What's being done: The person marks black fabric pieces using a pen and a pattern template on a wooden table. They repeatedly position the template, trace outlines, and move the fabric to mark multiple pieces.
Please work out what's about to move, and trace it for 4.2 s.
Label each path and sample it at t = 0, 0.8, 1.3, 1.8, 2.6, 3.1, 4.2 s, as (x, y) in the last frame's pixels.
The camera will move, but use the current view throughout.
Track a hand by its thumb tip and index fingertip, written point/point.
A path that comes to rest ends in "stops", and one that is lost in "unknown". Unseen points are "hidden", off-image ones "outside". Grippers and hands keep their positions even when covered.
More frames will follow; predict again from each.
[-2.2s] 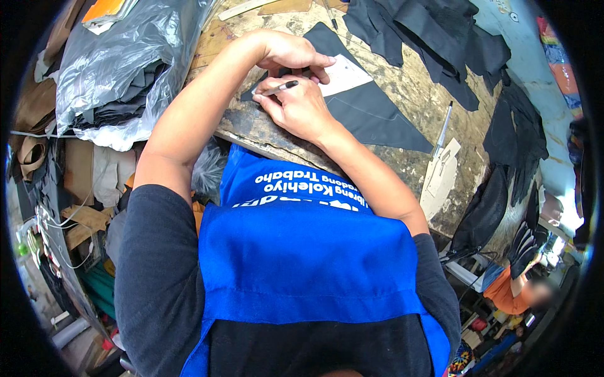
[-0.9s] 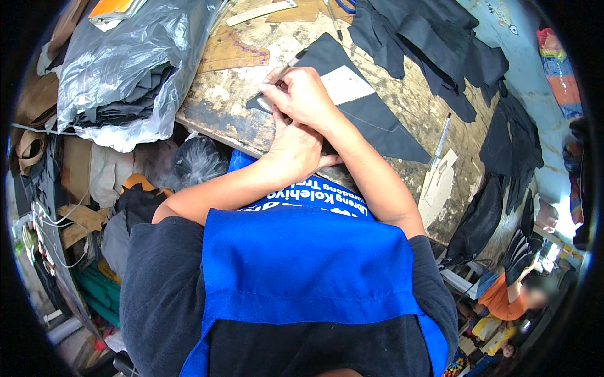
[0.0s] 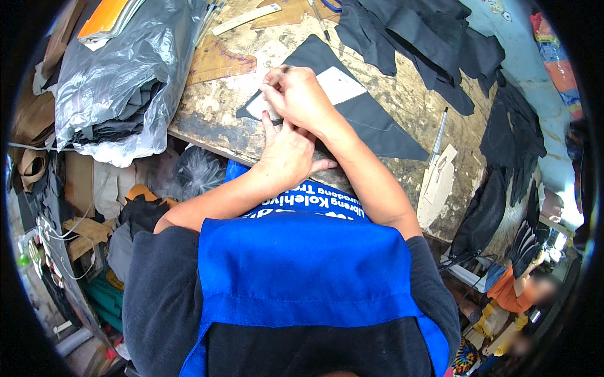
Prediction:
pen with black cap: (276, 76) (356, 53) (372, 106) (360, 104) (355, 108) (362, 109) (357, 111)
curved cardboard pattern template: (326, 90) (304, 94) (296, 76) (274, 66) stops
left hand: (331, 164)/(316, 116) (325, 162)/(311, 107) (279, 105)/(253, 88) (272, 98)/(246, 91) (272, 99)/(247, 94) (274, 99)/(247, 93) (277, 101)/(248, 93)
right hand: (264, 86)/(270, 87) (336, 58)/(341, 59) (338, 99)/(337, 101) (331, 100)/(332, 106) (331, 102)/(331, 107) (333, 101)/(333, 105) (329, 109)/(331, 103)

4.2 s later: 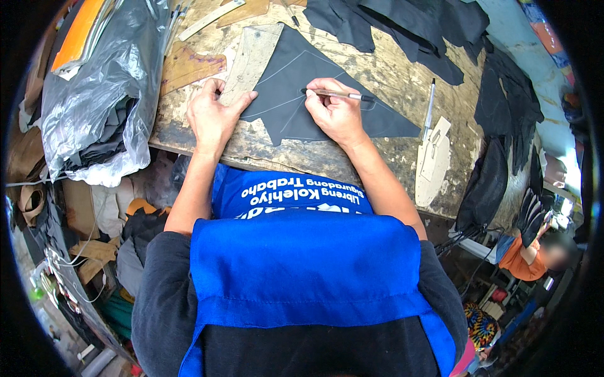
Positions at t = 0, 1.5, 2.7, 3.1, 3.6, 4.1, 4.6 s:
pen with black cap: (338, 94) (478, 124) (400, 116) (440, 122) (484, 182) hidden hidden
curved cardboard pattern template: (249, 62) (246, 60) (348, 117) (362, 116) stops
long black fabric piece: (415, 21) (415, 21) (396, 1) (434, 17) (449, 100) (489, 148) (528, 131)
left hand: (254, 96)/(224, 92) (234, 86)/(223, 87) (373, 8)/(374, 23) (371, 4)/(390, 8) (377, 8)/(420, 43) (438, 17)/(423, 30) (467, 4)/outside
right hand: (308, 95)/(309, 90) (467, 119)/(459, 130) (387, 112)/(398, 96) (434, 73)/(411, 56) (466, 144)/(465, 108) (514, 271)/(532, 253) (521, 292)/(525, 287)

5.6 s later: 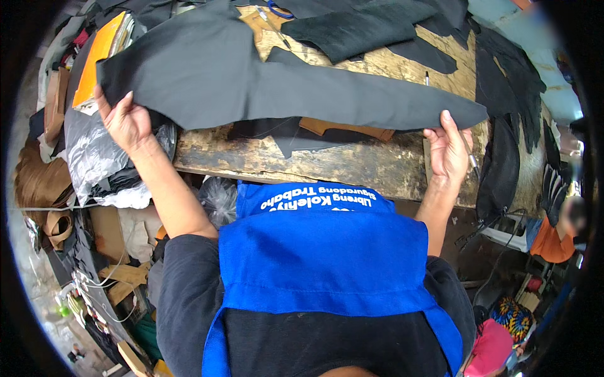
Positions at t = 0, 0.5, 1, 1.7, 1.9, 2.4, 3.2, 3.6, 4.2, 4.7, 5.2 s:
pen with black cap: (470, 156) (404, 146) (404, 123) (435, 154) (399, 158) (397, 131) (421, 138) (421, 132) (346, 83) (391, 47) (456, 25)
curved cardboard pattern template: (344, 128) (344, 128) (354, 106) (423, 106) (368, 114) (336, 116) (341, 119) (342, 119) (345, 142) (352, 138) (350, 132)
triangular black fabric piece: (293, 134) (293, 134) (293, 134) (293, 134) (293, 134) (293, 134) (293, 134) (293, 134) (315, 89) (347, 65) (413, 14)
long black fabric piece: (255, 83) (237, 114) (232, 108) (239, 103) stops
left hand: (128, 94)/(97, 85) (127, 104)/(98, 98) (278, 138)/(278, 112) (333, 131)/(331, 107) (311, 112)/(311, 102) (288, 112)/(287, 94) (354, 188)/(354, 141) (348, 174)/(351, 129) (315, 154)/(326, 120) (325, 155)/(333, 118) (358, 67)/(354, 25)
right hand: (445, 114)/(449, 104) (376, 135)/(390, 122) (384, 127)/(395, 112) (401, 115)/(402, 98) (366, 124)/(372, 108) (377, 120)/(389, 106) (399, 124)/(411, 113) (402, 116)/(413, 104) (334, 86)/(342, 80) (366, 38)/(370, 31) outside

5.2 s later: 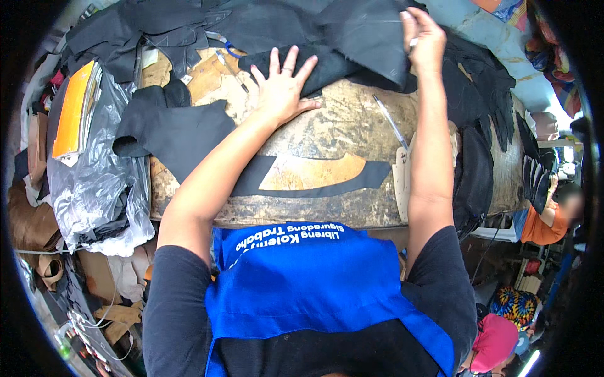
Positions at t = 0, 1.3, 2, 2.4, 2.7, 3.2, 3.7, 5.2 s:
pen with black cap: (414, 41) (385, 128) (378, 186) (379, 186) (380, 186) (379, 186) (379, 188) (299, 156)
curved cardboard pattern template: (312, 172) (312, 172) (322, 175) (315, 177) (315, 177) (315, 177) (315, 177) (349, 175)
triangular black fabric piece: (368, 40) (329, 93) stops
folded dark suede piece: (311, 66) (270, 78) hidden hidden hidden hidden hidden hidden
left hand: (317, 101)/(310, 59) outside (293, 197)/(300, 187) (309, 245)/(315, 230) (274, 240)/(275, 230) (206, 277)/(207, 280) (211, 278)/(213, 283) (312, 198)/(326, 189)
right hand: (403, 16)/(407, 12) (373, 114)/(379, 108) (358, 184)/(369, 165) (359, 186)/(370, 168) (359, 185)/(369, 169) (358, 185)/(369, 169) (358, 186)/(370, 170) (274, 178)/(276, 173)

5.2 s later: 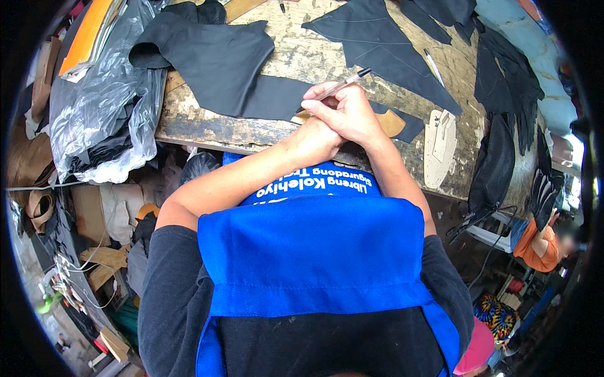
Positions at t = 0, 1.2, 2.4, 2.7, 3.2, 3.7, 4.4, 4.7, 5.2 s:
pen with black cap: (338, 90) (416, 115) (420, 134) (365, 91) (355, 75) (420, 114) (402, 150) (430, 145) (407, 151)
curved cardboard pattern template: (382, 123) (353, 120) (351, 118) (332, 106) (331, 105) (352, 119) (352, 119) (333, 117) (309, 114)
left hand: (339, 140)/(356, 133) (344, 139)/(357, 133) (344, 139)/(356, 133) (341, 141)/(352, 135) (344, 138)/(362, 133) (342, 140)/(355, 134) (341, 140)/(353, 134) (321, 134)/(331, 129) outside
right hand: (307, 106)/(308, 104) (389, 110)/(390, 112) (387, 121)/(386, 119) (334, 94)/(333, 94) (328, 85)/(329, 84) (397, 109)/(397, 113) (395, 139)/(399, 140) (410, 126)/(406, 124) (380, 134)/(383, 136)

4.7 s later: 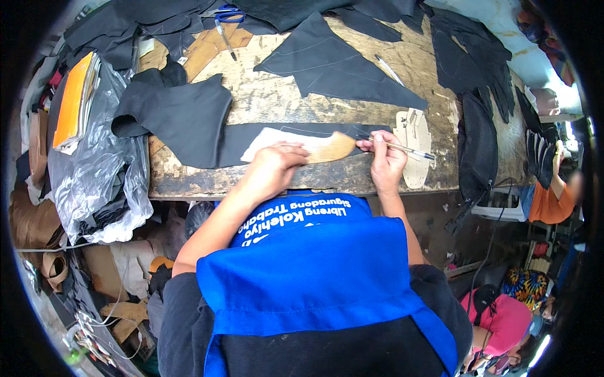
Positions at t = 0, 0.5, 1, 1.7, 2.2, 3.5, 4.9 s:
pen with black cap: (401, 148) (379, 161) (376, 162) (375, 159) (379, 158) (337, 178) (375, 96)
curved cardboard pattern template: (302, 147) (260, 158) (260, 158) (260, 158) (260, 158) (282, 153) (385, 63)
long black fabric piece: (200, 127) (200, 127) (200, 127) (200, 127) (200, 127) (200, 127) (274, 93)
left hand: (294, 166)/(303, 159) outside unknown
right hand: (376, 136)/(372, 135) (349, 152)/(352, 153) (347, 154)/(351, 154) (347, 150)/(351, 151) (352, 148)/(353, 151) (308, 162)/(308, 142) (374, 76)/(381, 74)

